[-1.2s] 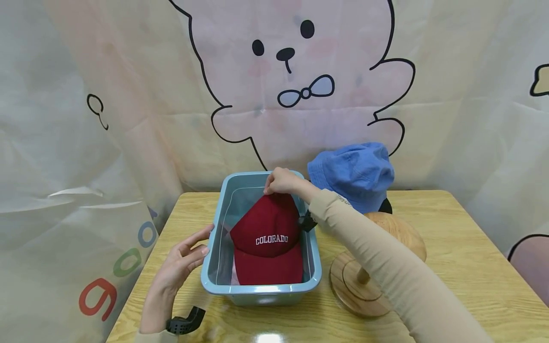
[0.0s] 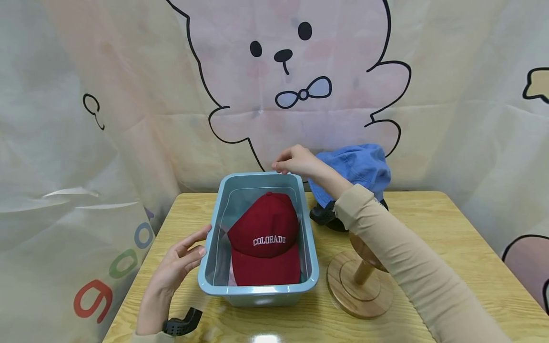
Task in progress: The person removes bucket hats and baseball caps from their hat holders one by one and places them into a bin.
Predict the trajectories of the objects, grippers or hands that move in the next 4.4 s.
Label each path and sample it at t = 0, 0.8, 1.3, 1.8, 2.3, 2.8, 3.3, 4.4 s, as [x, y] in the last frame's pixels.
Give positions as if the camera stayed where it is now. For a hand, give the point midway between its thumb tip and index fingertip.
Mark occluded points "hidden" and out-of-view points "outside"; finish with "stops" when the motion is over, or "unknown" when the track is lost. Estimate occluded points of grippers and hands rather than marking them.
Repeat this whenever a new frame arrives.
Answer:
blue bucket hat: [354, 171] [354, 171] [354, 171] [354, 171] [354, 171] [354, 171] [350, 180] [347, 181]
right hand: [276, 167] [298, 155] [322, 148] [345, 146] [360, 147] [368, 148] [372, 151] [372, 155]

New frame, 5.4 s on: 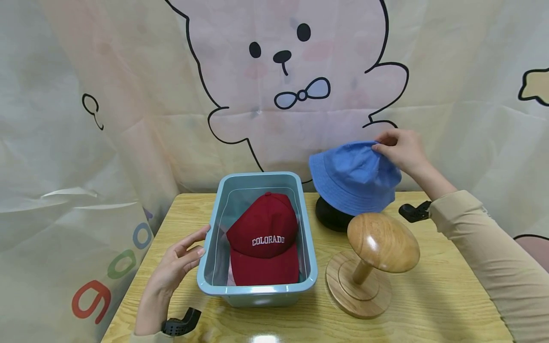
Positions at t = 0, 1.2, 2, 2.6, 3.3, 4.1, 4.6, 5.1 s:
blue bucket hat: [355, 177] [361, 165] [349, 163] [334, 169] [308, 178] [274, 195] [257, 205] [250, 213]
right hand: [380, 144] [390, 125] [376, 120] [358, 124] [332, 129] [294, 144] [275, 158] [267, 167]

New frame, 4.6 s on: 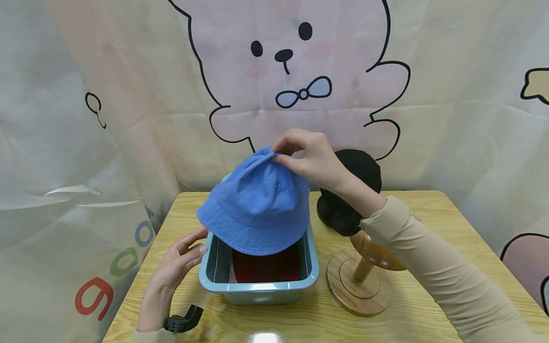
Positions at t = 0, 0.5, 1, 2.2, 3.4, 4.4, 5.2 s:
blue bucket hat: [258, 204] [252, 212] [256, 215] [260, 227] [262, 236] stops
right hand: [277, 157] [268, 166] [272, 174] [270, 189] [269, 216] [273, 229] [275, 223]

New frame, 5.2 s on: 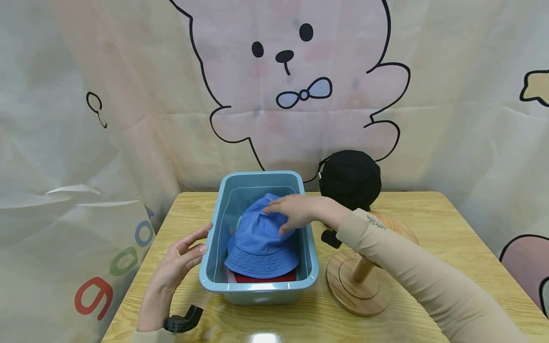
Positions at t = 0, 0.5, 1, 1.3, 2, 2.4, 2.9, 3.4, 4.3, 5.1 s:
right hand: [275, 223] [284, 214] [289, 204] [295, 193] [319, 172] [333, 168] [350, 165] [364, 166] [372, 171] [373, 172]

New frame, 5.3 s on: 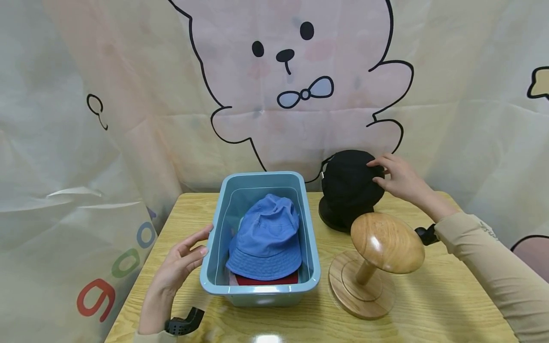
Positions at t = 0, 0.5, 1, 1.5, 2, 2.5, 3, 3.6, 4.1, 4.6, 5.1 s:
black baseball cap: [353, 185] [354, 185] [352, 185] [355, 183] [359, 179] [368, 176] [377, 172] [389, 172] [390, 171] [389, 166] [381, 163]
right hand: [376, 173] [377, 174] [378, 172] [382, 161] [392, 152] [404, 144] [416, 139] [429, 135] [433, 128] [431, 122] [421, 118]

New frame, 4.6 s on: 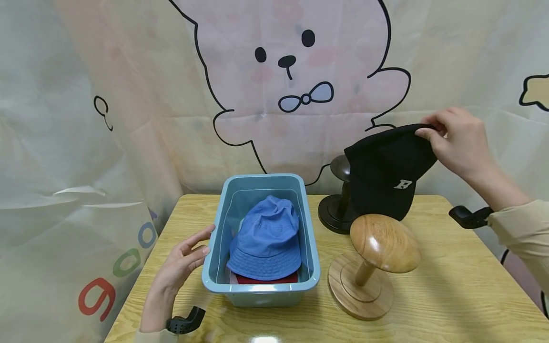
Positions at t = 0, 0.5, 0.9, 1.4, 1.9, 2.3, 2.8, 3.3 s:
black baseball cap: [386, 169] [380, 166] [368, 167] [359, 167] [345, 163] [333, 166] [312, 177] hidden
right hand: [427, 127] [417, 123] [407, 123] [395, 122] [384, 114] [371, 111] [344, 119] unknown

